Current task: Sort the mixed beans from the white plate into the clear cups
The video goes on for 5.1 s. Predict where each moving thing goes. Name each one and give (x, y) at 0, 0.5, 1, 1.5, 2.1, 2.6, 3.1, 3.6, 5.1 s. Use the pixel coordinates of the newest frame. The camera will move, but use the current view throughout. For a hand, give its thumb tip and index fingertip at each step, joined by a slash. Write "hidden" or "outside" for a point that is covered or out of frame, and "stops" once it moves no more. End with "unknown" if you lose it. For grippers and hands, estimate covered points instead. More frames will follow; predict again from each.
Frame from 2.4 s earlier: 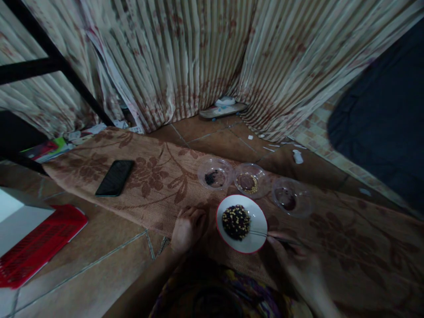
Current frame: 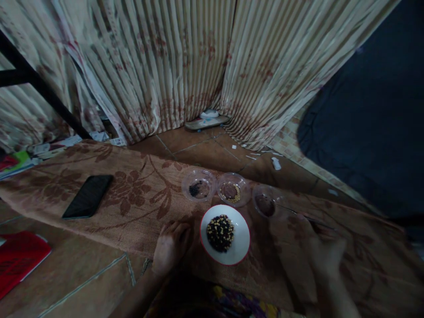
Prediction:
pair of metal chopsticks: (301, 216) (284, 233) (260, 243) (256, 242) (256, 242) (256, 242) (260, 243) (256, 243) (261, 233)
right hand: (297, 215)/(297, 217) (281, 233)/(282, 231) (258, 245)/(257, 244) (256, 245)/(255, 243) (256, 244)/(255, 243) (256, 244)/(255, 244) (260, 244)/(259, 242) (255, 244)/(253, 243) (259, 234)/(261, 232)

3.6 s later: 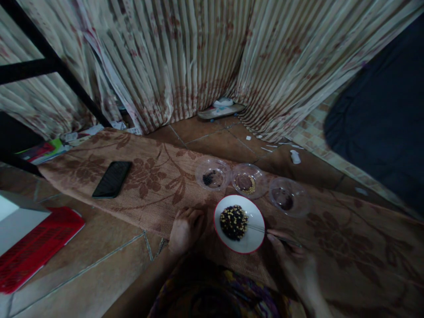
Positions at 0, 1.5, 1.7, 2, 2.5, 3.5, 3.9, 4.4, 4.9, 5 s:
pair of metal chopsticks: (271, 234) (277, 226) (276, 234) (271, 234) stops
right hand: (271, 236)/(268, 234) (275, 226)/(277, 225) (272, 235)/(270, 231) (268, 237)/(266, 231) (269, 238)/(267, 235) (266, 237)/(264, 233) stops

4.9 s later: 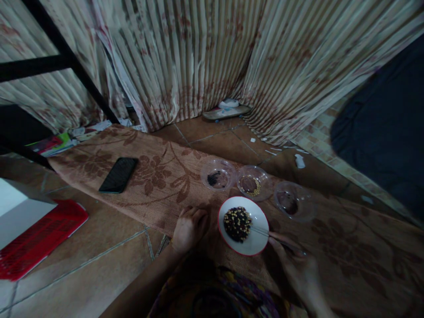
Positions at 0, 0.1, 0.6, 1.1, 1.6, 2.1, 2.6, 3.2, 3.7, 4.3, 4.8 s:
pair of metal chopsticks: (275, 238) (275, 239) (276, 239) (275, 214) (252, 186) (276, 230) (273, 230) (275, 229) (273, 232) (276, 231) (324, 221)
right hand: (271, 240)/(267, 236) (270, 240)/(267, 236) (271, 240)/(268, 237) (269, 214)/(267, 211) (248, 186)/(247, 185) (274, 230)/(272, 229) (270, 231)/(268, 230) (274, 229)/(271, 228) (270, 232)/(267, 232) (276, 232)/(273, 231) (321, 220)/(320, 220)

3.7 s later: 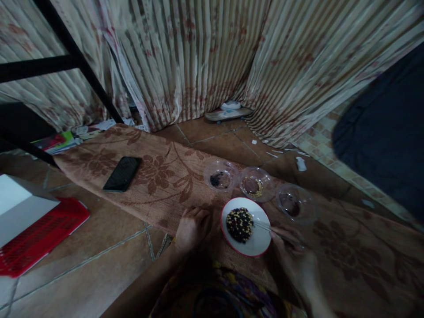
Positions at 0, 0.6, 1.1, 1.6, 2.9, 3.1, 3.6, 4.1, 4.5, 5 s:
pair of metal chopsticks: (276, 233) (279, 232) (327, 223) (278, 236) stops
right hand: (273, 233)/(270, 233) (279, 233)/(276, 232) (324, 222)/(323, 222) (275, 236)/(270, 235) stops

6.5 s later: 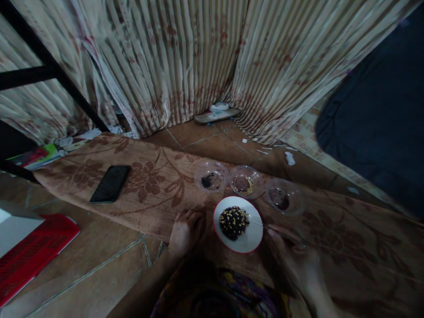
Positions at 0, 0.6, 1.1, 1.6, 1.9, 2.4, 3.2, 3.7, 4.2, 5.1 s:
pair of metal chopsticks: (274, 231) (268, 236) (267, 237) (267, 237) (267, 237) (272, 236) (310, 221) (272, 236) (268, 238) (267, 237)
right hand: (271, 233)/(269, 230) (264, 238)/(261, 236) (264, 237)/(261, 237) (263, 238)/(260, 237) (263, 238)/(260, 237) (268, 236)/(265, 235) (305, 221)/(305, 221) (269, 238)/(267, 236) (263, 238)/(262, 237) (263, 237)/(261, 238)

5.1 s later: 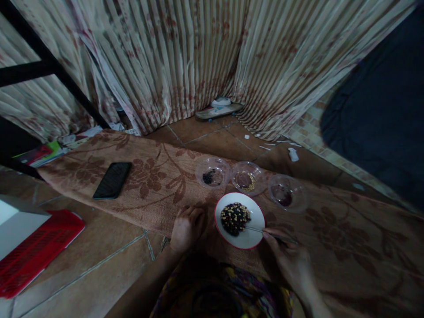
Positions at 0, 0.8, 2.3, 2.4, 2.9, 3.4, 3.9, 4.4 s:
pair of metal chopsticks: (269, 233) (320, 205) (269, 229) (267, 236) (270, 228) stops
right hand: (265, 233)/(263, 234) (319, 204)/(319, 208) (265, 231)/(262, 230) (263, 234)/(261, 234) (267, 227)/(263, 225) stops

